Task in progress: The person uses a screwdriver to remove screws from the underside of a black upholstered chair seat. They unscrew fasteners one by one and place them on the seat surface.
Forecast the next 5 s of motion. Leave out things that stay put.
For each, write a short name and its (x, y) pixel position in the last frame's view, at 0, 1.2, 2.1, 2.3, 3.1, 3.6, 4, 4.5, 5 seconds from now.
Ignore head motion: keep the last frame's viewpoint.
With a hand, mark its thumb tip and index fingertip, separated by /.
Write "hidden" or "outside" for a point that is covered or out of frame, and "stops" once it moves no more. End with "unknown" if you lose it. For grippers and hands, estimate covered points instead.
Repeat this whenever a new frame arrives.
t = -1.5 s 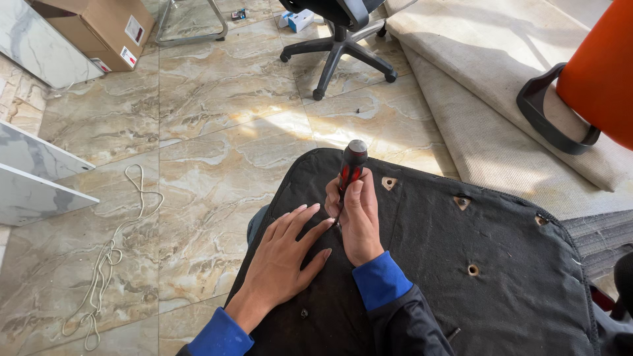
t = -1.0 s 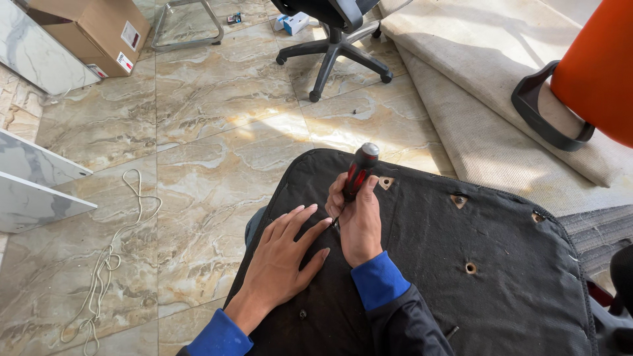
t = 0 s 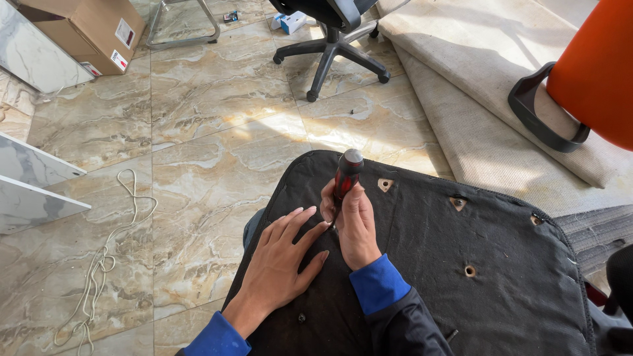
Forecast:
red and black screwdriver: (344, 182) (347, 187) (356, 176) (358, 177) (354, 184) (331, 197) (334, 183) (346, 187) (342, 189)
right hand: (361, 187)/(326, 195) (368, 183)/(330, 193) (371, 187)/(344, 185) (377, 179)/(339, 188) (376, 181)/(334, 192) (361, 186)/(319, 205) (336, 194)/(332, 175) (343, 182)/(343, 168) (363, 185)/(339, 176)

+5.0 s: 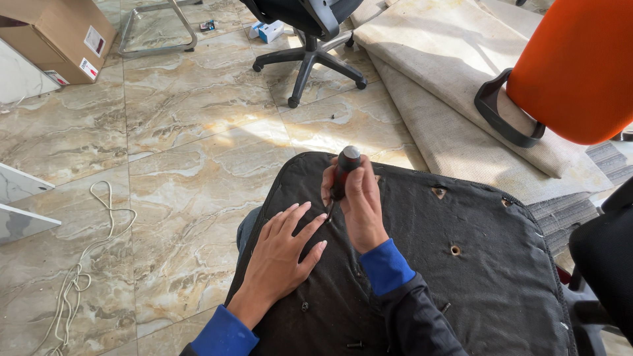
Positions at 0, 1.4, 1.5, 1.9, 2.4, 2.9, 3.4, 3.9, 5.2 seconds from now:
right hand: (362, 172)/(337, 167) (371, 172)/(345, 164) (378, 167)/(341, 162) (376, 170)/(341, 160) (364, 176)/(345, 169) (371, 175)/(328, 179) (371, 181)/(346, 173) (363, 178)/(327, 179) (365, 175)/(337, 174)

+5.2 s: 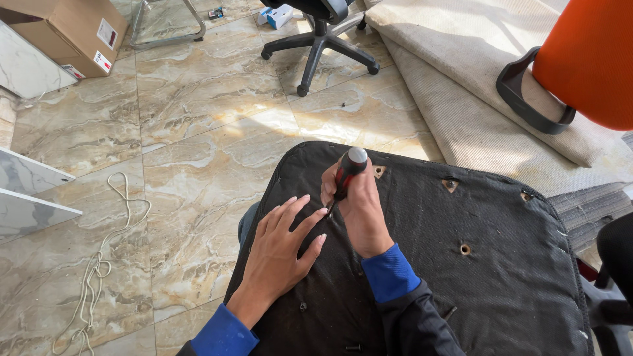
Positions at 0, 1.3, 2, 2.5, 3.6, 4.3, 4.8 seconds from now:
red and black screwdriver: (344, 178) (348, 180) (347, 181) (342, 179) (346, 175) (345, 177) (356, 183)
right hand: (368, 172)/(339, 171) (389, 168)/(343, 165) (379, 169)/(338, 169) (368, 174)/(340, 169) (372, 171)/(341, 169) (374, 173)/(342, 168) (391, 166)/(349, 173)

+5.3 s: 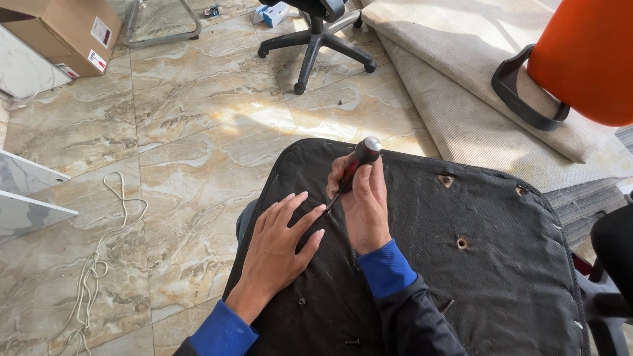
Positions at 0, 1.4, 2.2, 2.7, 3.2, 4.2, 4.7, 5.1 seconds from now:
red and black screwdriver: (352, 172) (342, 181) (342, 178) (340, 176) (348, 177) stops
left hand: (321, 234)/(322, 207) (326, 220)/(318, 211) (328, 217)/(320, 205) (330, 218)/(323, 205) (330, 218)/(323, 201) (343, 224)/(323, 182) stops
right hand: (379, 168)/(348, 165) (370, 168)/(331, 170) (373, 169)/(330, 166) (367, 171)/(335, 172) (376, 165)/(337, 167) stops

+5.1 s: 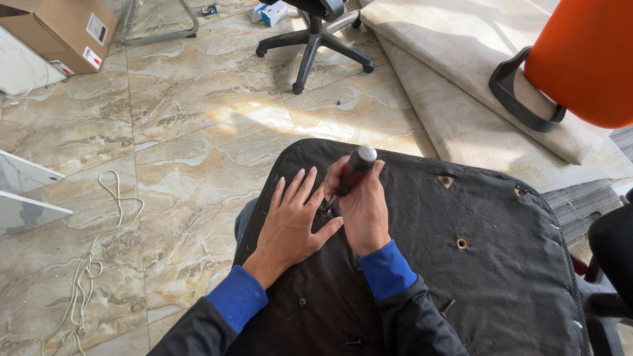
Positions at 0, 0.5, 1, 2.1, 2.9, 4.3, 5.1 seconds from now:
red and black screwdriver: (351, 177) (350, 180) (345, 179) (352, 177) (351, 175) (377, 168) (367, 175)
left hand: (342, 224)/(322, 185) (341, 223)/(321, 185) (339, 224)/(319, 188) (340, 223)/(320, 186) (340, 223)/(321, 186) (325, 216)/(315, 208) (327, 216)/(325, 213)
right hand: (381, 165)/(341, 170) (382, 164)/(342, 167) (368, 177)/(342, 166) (384, 166)/(342, 169) (380, 171)/(343, 169) (365, 166)/(371, 182) (355, 180)/(370, 180)

